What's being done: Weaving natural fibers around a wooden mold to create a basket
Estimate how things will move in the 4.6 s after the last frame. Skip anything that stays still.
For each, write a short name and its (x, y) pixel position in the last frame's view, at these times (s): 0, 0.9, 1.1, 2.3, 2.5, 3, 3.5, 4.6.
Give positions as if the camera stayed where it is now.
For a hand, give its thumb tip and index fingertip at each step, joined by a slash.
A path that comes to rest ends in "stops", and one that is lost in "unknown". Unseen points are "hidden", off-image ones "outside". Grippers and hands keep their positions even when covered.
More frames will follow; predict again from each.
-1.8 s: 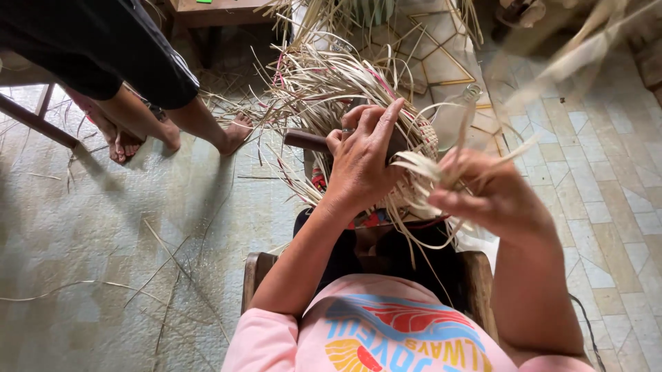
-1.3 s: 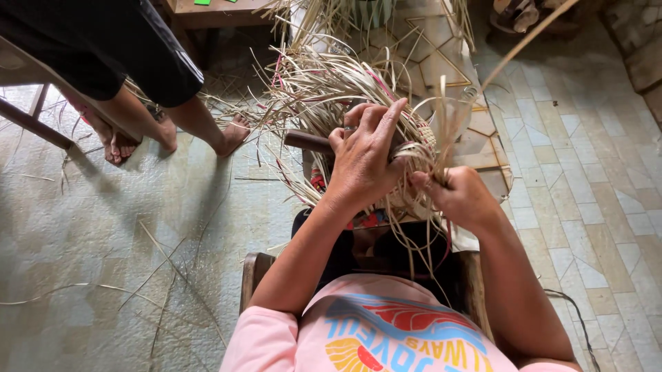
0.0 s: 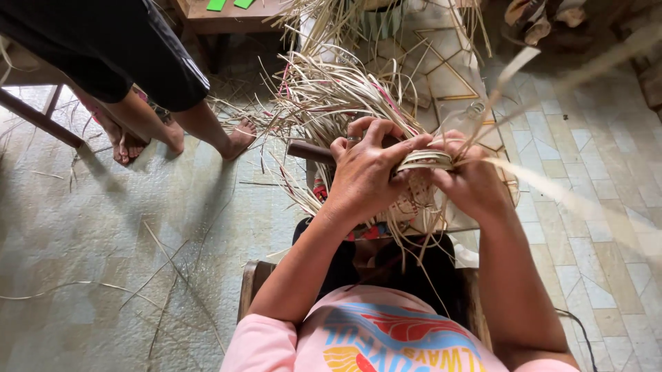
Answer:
left hand: (405, 179)/(424, 142) (408, 176)/(410, 120) (407, 176)/(384, 108) (412, 169)/(429, 94) (420, 167)/(435, 93) (414, 171)/(426, 88) (409, 168)/(418, 86) (415, 159)/(426, 94)
right hand: (418, 173)/(423, 154) (438, 179)/(443, 166) (423, 197)/(431, 193) (418, 151)/(424, 145) (422, 157)/(424, 153) (420, 147)/(418, 143) (434, 149)/(433, 145) (425, 149)/(429, 134)

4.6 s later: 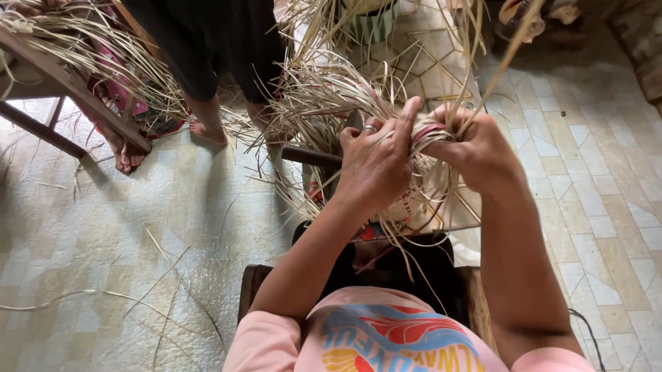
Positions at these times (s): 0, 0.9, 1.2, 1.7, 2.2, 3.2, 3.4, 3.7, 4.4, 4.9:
left hand: (404, 161)/(412, 97) (404, 169)/(427, 97) (404, 167)/(422, 102) (404, 174)/(397, 157) (403, 170)/(391, 136) (406, 160)/(397, 143) (411, 164)/(398, 141) (404, 165)/(397, 137) (414, 166)/(400, 138) (414, 163)/(400, 137)
right hand: (413, 151)/(417, 136) (408, 155)/(416, 160) (414, 146)/(417, 151) (428, 172)/(436, 163) (405, 146)/(404, 136) (424, 176)/(431, 170) (420, 200)/(422, 191) (430, 181)/(440, 192) (415, 163)/(423, 169) (409, 161)/(418, 172)

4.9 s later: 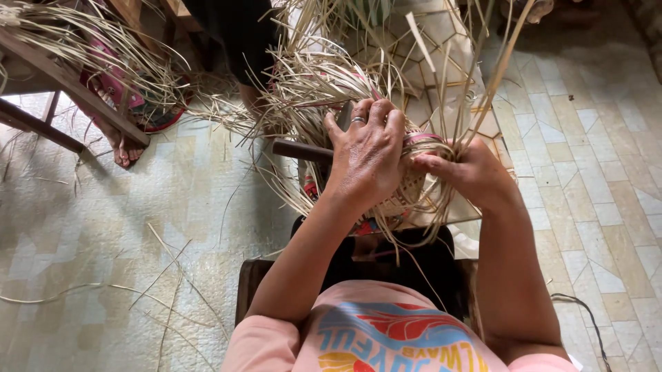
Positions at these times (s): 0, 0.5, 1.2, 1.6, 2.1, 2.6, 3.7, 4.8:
partly woven fiber basket on a wooden mold: (362, 148) (364, 150) (366, 149) (367, 147) (365, 148) (364, 152) (351, 152) (350, 163)
left hand: (410, 159)/(395, 131) (405, 146)/(397, 129) (395, 128)/(393, 111) (404, 152)/(411, 69) (395, 146)/(417, 69) (433, 158)/(431, 131) (350, 211)/(336, 203) (405, 193)/(421, 168)
right hand: (404, 157)/(413, 169) (396, 136)/(399, 139) (407, 140)/(408, 140) (409, 140)/(415, 139) (442, 162)/(441, 146) (424, 195)/(422, 168) (388, 193)/(394, 159) (422, 181)/(432, 165)

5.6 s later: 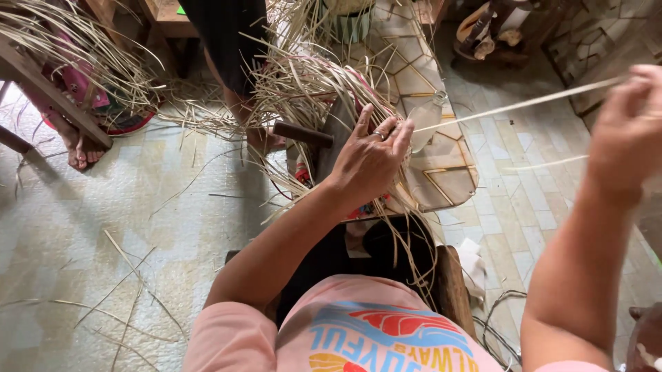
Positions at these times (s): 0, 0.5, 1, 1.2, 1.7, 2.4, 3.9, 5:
partly woven fiber basket on a wooden mold: (350, 138) (351, 137) (349, 132) (346, 129) (346, 125) (347, 123) (350, 122) (353, 131)
left hand: (396, 150)/(410, 120) (404, 206)/(415, 201) (409, 188)/(409, 188) (407, 172)/(415, 166) (400, 161)/(404, 143) (419, 167)/(403, 132) (420, 193)/(414, 181) (382, 141)/(383, 137)

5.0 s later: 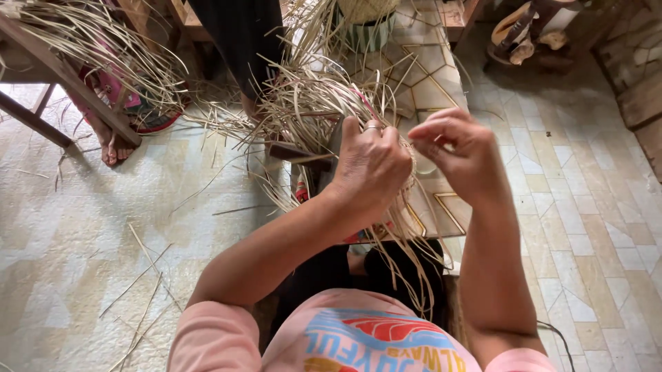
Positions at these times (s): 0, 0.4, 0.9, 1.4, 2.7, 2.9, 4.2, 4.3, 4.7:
partly woven fiber basket on a wooden mold: (352, 161) (349, 160) (349, 162) (343, 159) (352, 158) (351, 157) (334, 158) stops
left hand: (382, 174)/(384, 170) (394, 157)/(390, 152) (283, 100)/(276, 110) (401, 134)/(404, 132) (395, 169)/(388, 160) (373, 171)/(382, 168) (348, 171)/(344, 165) (352, 177)/(350, 171) (353, 187)/(344, 194)
right hand: (411, 149)/(409, 138) (403, 166)/(393, 154) (408, 169)/(400, 163) (412, 149)/(408, 144) (413, 172)/(408, 156) (416, 176)/(403, 154) (369, 183)/(360, 171) (364, 183)/(359, 172) (359, 176)/(358, 166)

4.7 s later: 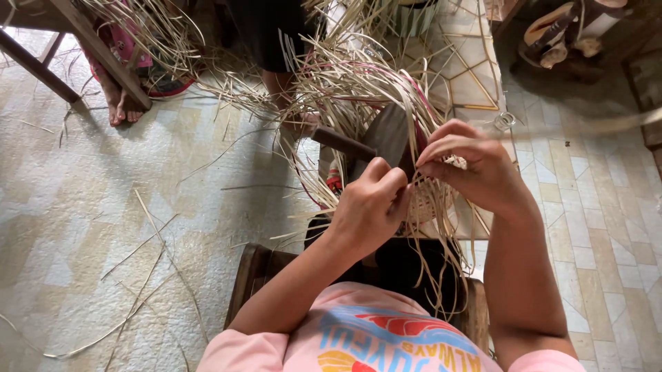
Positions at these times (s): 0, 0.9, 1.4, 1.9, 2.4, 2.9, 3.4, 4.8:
left hand: (409, 182)/(399, 187) (406, 187)/(394, 187) (401, 190)/(391, 189) (414, 182)/(396, 187) (412, 181)/(396, 182) (413, 188)/(399, 147) (418, 186)/(424, 133) (417, 184)/(412, 122)
right hand: (417, 170)/(419, 160) (402, 159)/(413, 156) (423, 224)/(426, 222) (421, 229)/(420, 226) (424, 205)/(422, 207) (474, 180)/(470, 169) (414, 169)/(421, 162) (425, 160)/(422, 161)

